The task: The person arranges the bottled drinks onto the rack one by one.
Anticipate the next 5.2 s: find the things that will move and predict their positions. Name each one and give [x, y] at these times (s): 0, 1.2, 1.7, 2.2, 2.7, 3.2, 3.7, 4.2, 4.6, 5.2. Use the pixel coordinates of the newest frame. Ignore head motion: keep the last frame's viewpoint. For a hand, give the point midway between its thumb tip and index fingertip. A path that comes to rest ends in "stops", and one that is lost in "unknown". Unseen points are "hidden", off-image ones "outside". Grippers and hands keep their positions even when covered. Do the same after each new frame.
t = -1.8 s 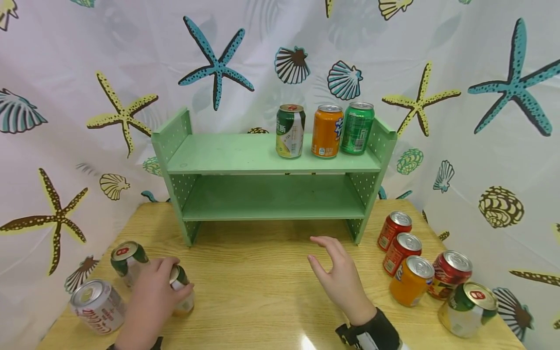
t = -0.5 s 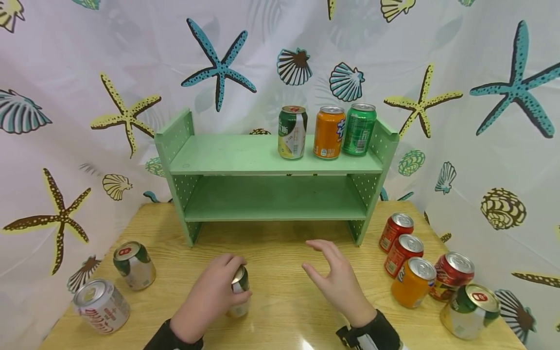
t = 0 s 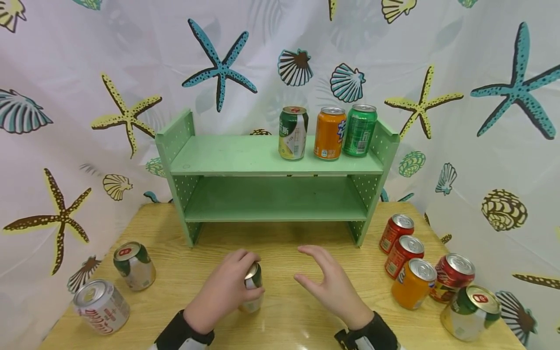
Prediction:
green and white drink can: [249, 288] [273, 286] [282, 285] [288, 285] [289, 285] [284, 282] stops
left hand: [265, 273] [287, 272] [293, 272] [300, 275] [303, 271] [294, 268] [281, 269] [271, 272] [262, 276] [256, 279]
right hand: [297, 258] [276, 280] [277, 278] [280, 276] stops

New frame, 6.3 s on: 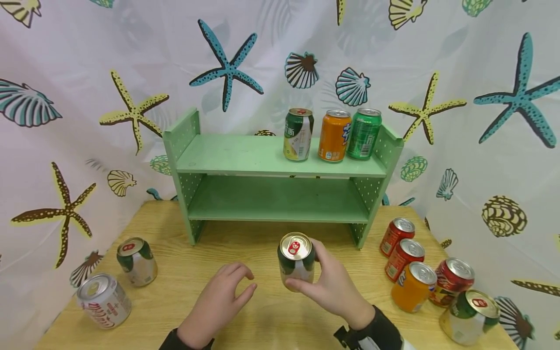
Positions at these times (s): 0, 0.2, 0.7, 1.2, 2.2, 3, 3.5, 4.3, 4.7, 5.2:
green and white drink can: [297, 261] [297, 249] [288, 222] [280, 194] [279, 145] [274, 141] stops
left hand: [258, 279] [258, 279] [258, 280] [257, 281] [257, 285] [259, 289] [259, 290] [261, 293] stops
right hand: [292, 256] [293, 243] [286, 219] [278, 192] [277, 144] [272, 138] [271, 139] [272, 135] stops

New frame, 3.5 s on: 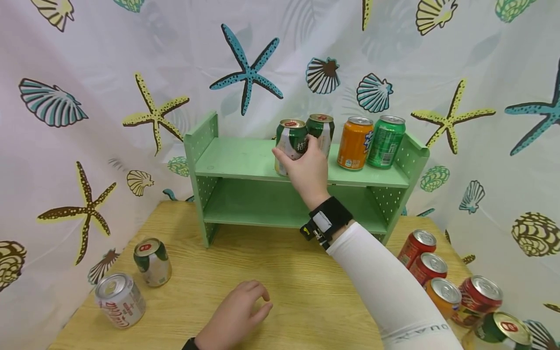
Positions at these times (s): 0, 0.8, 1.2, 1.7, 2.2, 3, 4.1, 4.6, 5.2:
right hand: [290, 144] [291, 140] [293, 139] [293, 140] [296, 145] [315, 162] [328, 208] [332, 222] [334, 237]

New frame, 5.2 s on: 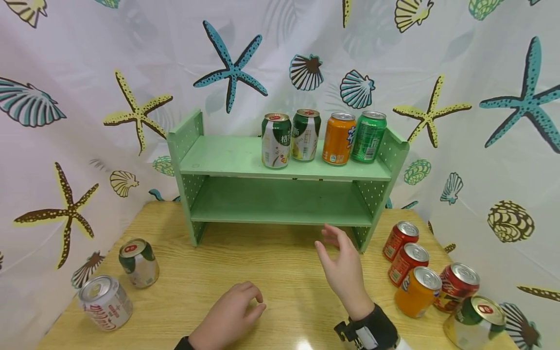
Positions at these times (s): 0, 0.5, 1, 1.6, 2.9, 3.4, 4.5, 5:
left hand: [266, 300] [266, 299] [258, 291] [227, 265] [173, 238] [168, 239] [157, 244] [160, 245]
right hand: [320, 232] [323, 239] [323, 241] [324, 242] [320, 247] stops

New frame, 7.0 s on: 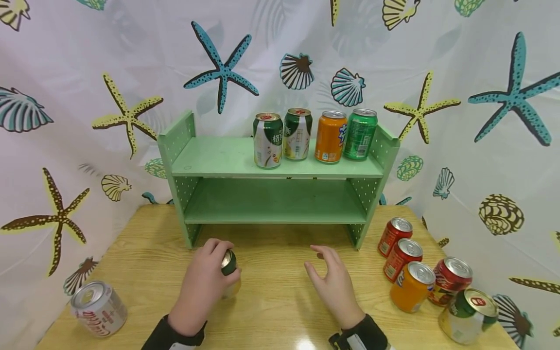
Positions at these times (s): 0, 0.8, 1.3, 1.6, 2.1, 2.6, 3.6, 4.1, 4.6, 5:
green and white drink can: [226, 273] [246, 281] [257, 285] [263, 282] [278, 282] [289, 285] [292, 281] [292, 277] [295, 272] [295, 269]
left hand: [240, 255] [260, 265] [271, 269] [277, 268] [292, 270] [301, 273] [301, 267] [289, 267] [280, 272] [277, 277]
right hand: [308, 251] [295, 261] [288, 269] [287, 270] [282, 276] [282, 276] [283, 277] [287, 273] [289, 268] [290, 265]

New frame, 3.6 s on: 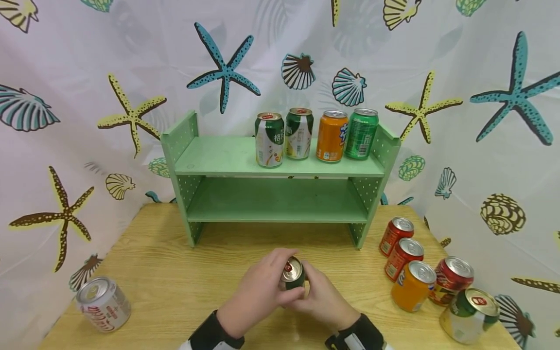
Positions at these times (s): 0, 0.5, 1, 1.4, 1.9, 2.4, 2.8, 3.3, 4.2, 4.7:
green and white drink can: [293, 279] [293, 276] [295, 270] [296, 268] [294, 260] [286, 242] [277, 228] [259, 198] [239, 152] [237, 140]
left hand: [302, 265] [290, 265] [281, 270] [278, 275] [277, 280] [274, 283] [271, 285] [271, 290] [268, 293] [267, 294]
right hand: [284, 275] [288, 271] [290, 267] [291, 263] [289, 256] [282, 240] [274, 226] [257, 198] [237, 152] [235, 142]

